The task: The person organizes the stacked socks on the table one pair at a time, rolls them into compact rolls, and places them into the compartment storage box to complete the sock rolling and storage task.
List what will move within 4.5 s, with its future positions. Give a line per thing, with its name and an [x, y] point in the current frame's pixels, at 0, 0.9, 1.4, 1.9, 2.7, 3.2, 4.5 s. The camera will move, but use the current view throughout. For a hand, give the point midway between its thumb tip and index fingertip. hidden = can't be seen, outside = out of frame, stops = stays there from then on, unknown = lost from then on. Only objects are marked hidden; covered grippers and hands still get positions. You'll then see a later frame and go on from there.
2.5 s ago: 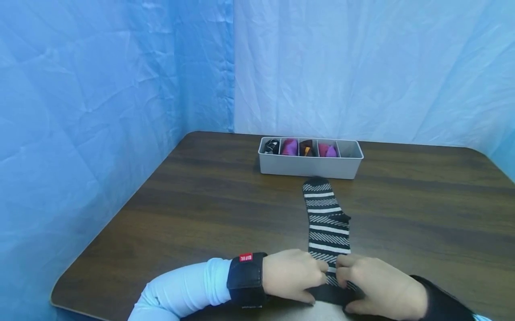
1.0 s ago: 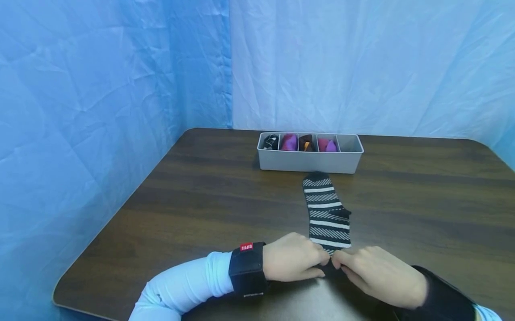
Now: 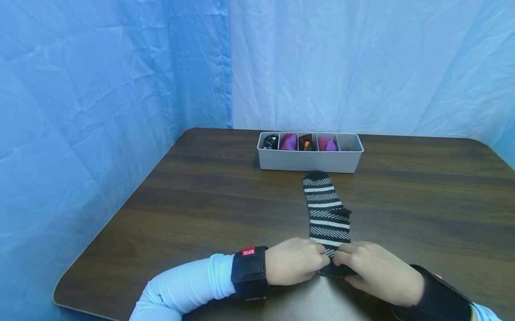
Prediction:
black and white striped socks: [328, 221] [326, 229] [327, 229] [326, 237] stops

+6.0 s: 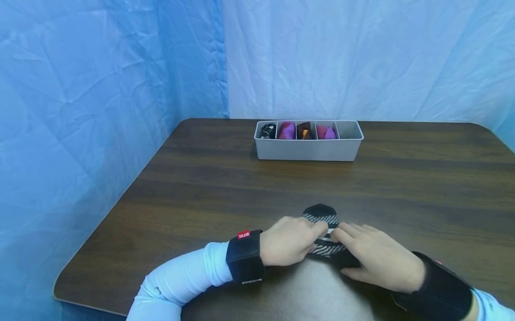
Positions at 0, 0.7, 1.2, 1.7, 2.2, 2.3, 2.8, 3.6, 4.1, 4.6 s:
black and white striped socks: [328, 235] [329, 237] [330, 242] [332, 242] [331, 244] [331, 243] [326, 253] [327, 248] [324, 251] [328, 246]
left hand: [318, 241] [317, 247] [316, 252] [317, 251] [317, 248] [317, 244] [317, 247] [315, 247] stops
right hand: [333, 255] [334, 249] [339, 250] [346, 254] [334, 244] [333, 244] [329, 253] [330, 246] [332, 256] [330, 244]

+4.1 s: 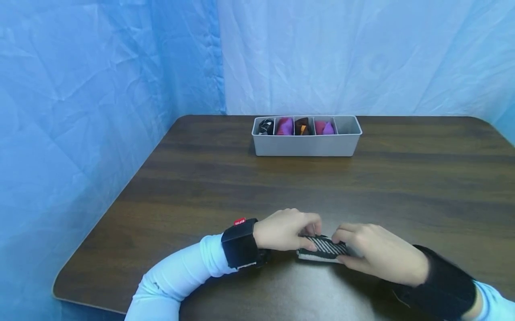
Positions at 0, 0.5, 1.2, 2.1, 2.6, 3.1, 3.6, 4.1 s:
black and white striped socks: [323, 248] [328, 242] [325, 233] [315, 226] [317, 227] [319, 230] [315, 219] [321, 188]
left hand: [316, 241] [313, 241] [309, 230] [308, 224] [308, 227] [306, 227] [305, 224] [305, 197]
right hand: [331, 252] [330, 241] [327, 234] [317, 229] [318, 232] [319, 233] [321, 224] [322, 196]

